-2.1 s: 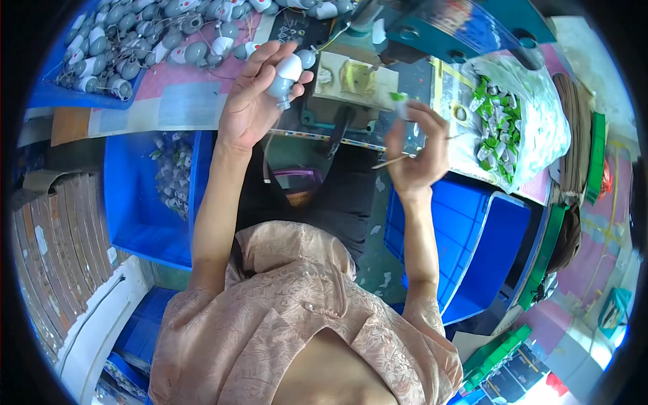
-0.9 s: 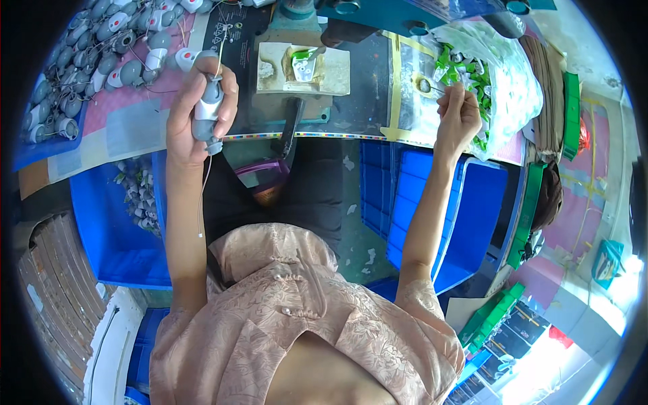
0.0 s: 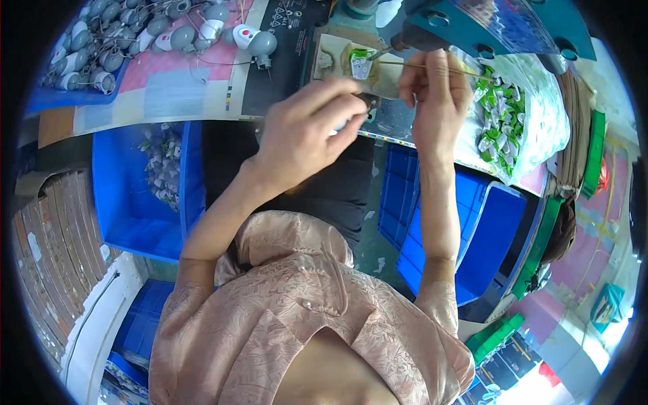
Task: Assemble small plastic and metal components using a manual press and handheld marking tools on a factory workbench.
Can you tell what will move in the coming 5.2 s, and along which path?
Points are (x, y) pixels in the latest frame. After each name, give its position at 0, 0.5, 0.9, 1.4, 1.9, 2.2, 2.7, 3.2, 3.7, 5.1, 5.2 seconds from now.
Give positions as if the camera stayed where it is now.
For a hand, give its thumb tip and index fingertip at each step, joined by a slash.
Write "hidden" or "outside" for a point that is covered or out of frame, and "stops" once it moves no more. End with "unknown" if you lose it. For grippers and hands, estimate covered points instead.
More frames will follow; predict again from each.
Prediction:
grey and white plastic toy body with cord: (339, 126) (330, 106) (323, 91) (314, 73) (321, 76) (312, 76) (311, 75) stops
green and white plastic piece: (360, 63) (360, 63) (360, 63) (360, 63) (360, 63) (383, 33) (402, 43) (369, 81) (357, 81) (350, 81) (350, 81)
thin wooden stick: (420, 67) (411, 63) (405, 58) hidden hidden hidden (434, 73) (422, 108) (411, 112) (398, 116) (398, 115)
left hand: (357, 115)/(358, 109) (353, 121)/(355, 110) (359, 117)/(361, 105) (346, 66)/(337, 60) (351, 70)/(343, 64) (346, 71)/(338, 66) stops
right hand: (440, 49)/(411, 64) (397, 47)/(381, 63) (406, 44)/(385, 63) (503, 44)/(487, 45) (440, 33)/(438, 23) (401, 37)/(398, 26) (414, 55)/(416, 48) (376, 90)/(389, 78) (362, 96)/(374, 83) (353, 98)/(366, 88) (354, 97)/(367, 88)

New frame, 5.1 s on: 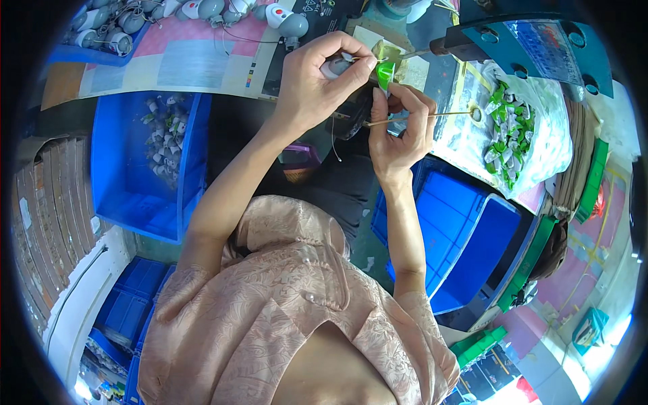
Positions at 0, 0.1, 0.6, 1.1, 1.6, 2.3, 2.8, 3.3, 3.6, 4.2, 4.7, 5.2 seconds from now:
green and white plastic piece: (385, 75) (385, 75) (386, 76) (385, 76) (384, 76) (384, 77) (385, 77) (383, 77) (384, 76) (390, 60) stops
thin wooden stick: (419, 116) (419, 116) (421, 118) (420, 113) (418, 112) (416, 114) (416, 114) (416, 113) (416, 114) (418, 97) (426, 99) (434, 93)
right hand: (377, 93)/(393, 85) (378, 93)/(394, 85) (380, 95)/(396, 85) (377, 95)/(392, 85) (375, 94)/(391, 86) (375, 95)/(391, 86) (375, 95)/(391, 87) (375, 95)/(391, 86) (376, 95)/(392, 87) (379, 76)/(394, 70) (381, 77)/(411, 68) (397, 72)/(408, 65)

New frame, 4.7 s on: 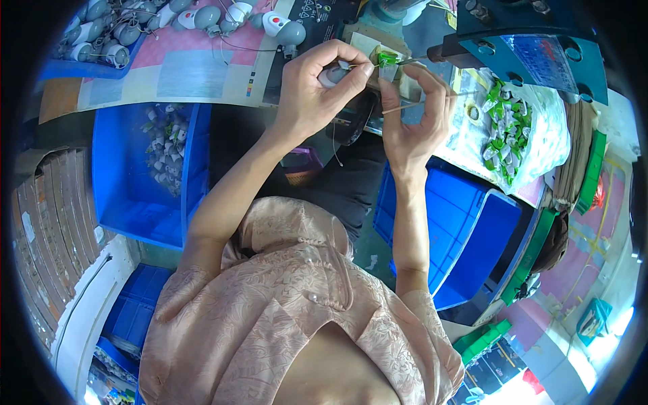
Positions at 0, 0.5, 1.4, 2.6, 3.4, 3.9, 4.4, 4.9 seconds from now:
grey and white plastic toy body with cord: (333, 74) (334, 74) (329, 75) (328, 74) (335, 88) (340, 98) hidden hidden
thin wooden stick: (423, 102) (431, 95) (427, 90) (443, 95) (484, 117) (489, 113) (442, 77) (437, 77)
right hand: (379, 82)/(408, 72) (394, 76)/(405, 69) (395, 76)/(405, 69) (410, 87)/(412, 80) (496, 112)/(484, 116) (506, 108)/(485, 112) (434, 55)/(411, 72) (422, 55)/(410, 74)

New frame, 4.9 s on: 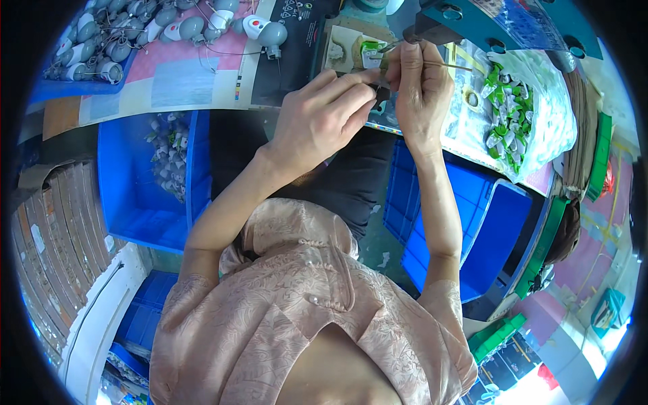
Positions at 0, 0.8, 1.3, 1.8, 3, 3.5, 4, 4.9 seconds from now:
thin wooden stick: (425, 63) (519, 103) (588, 159) hidden hidden hidden (475, 79) (484, 99)
grey and white plastic toy body with cord: hidden hidden hidden hidden (288, 41) (292, 84) stops
green and white plastic piece: hidden hidden hidden hidden hidden hidden (439, 69) (372, 52)
left hand: (366, 104)/(366, 97) (360, 56)/(351, 49) (363, 53)/(352, 47) (357, 53)/(349, 48) outside (328, 41)/(327, 43) (340, 46)/(333, 49) (332, 46)/(329, 49)

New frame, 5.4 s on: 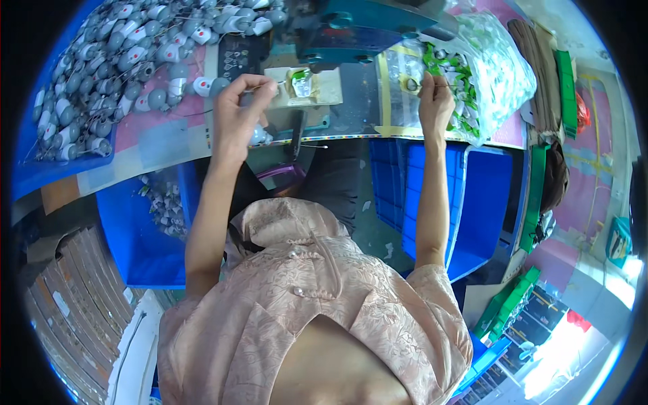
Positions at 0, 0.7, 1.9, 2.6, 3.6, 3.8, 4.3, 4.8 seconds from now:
thin wooden stick: (429, 87) (353, 73) hidden (462, 135) (446, 126) (447, 129) (446, 120) (455, 125)
metal press lever with red knob: hidden hidden hidden (429, 135) (416, 125) (419, 126) (415, 130) (424, 127)
grey and white plastic toy body with cord: (254, 127) hidden (265, 98) (272, 98) stops
left hand: (276, 84)/(274, 86) (312, 125)/(311, 121) (297, 83)/(288, 80) (297, 86)/(290, 80) (285, 90)/(280, 87) (289, 93)/(284, 89) (288, 86)/(282, 81) (290, 81)/(284, 78)
right hand: (426, 76)/(426, 86) (329, 64)/(324, 81) unknown

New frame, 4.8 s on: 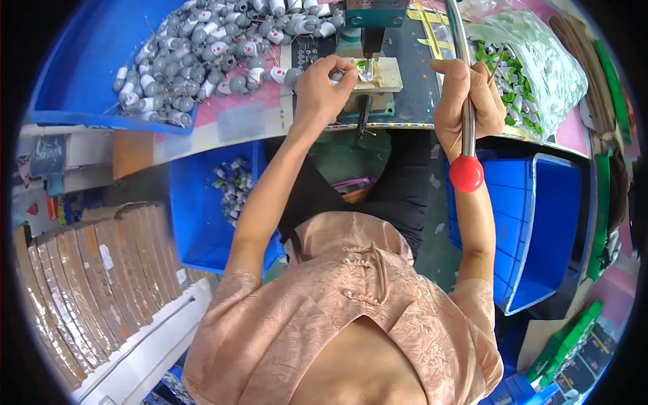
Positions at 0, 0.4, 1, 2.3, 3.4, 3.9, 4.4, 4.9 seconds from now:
thin wooden stick: (492, 75) (500, 68) hidden (492, 96) stops
metal press lever with red knob: (466, 81) (472, 85) (528, 59) hidden hidden hidden hidden hidden
grey and white plastic toy body with cord: (336, 76) (335, 77) (334, 76) (293, 57) stops
grey and white plastic toy body with cord: (287, 76) (287, 76) (287, 76) (282, 73) (315, 86) (319, 92) stops
left hand: (354, 73)/(349, 71) (356, 73)/(349, 68) (361, 72)/(356, 69) (269, 83)/(274, 63) (316, 69)/(319, 59) (322, 72)/(327, 64) stops
right hand: (447, 55)/(440, 64) (466, 62)/(445, 69) (502, 35)/(494, 19) (490, 78)/(496, 69) (486, 78)/(493, 68) (492, 75)/(498, 65) (495, 75)/(502, 67) (495, 76)/(502, 70)

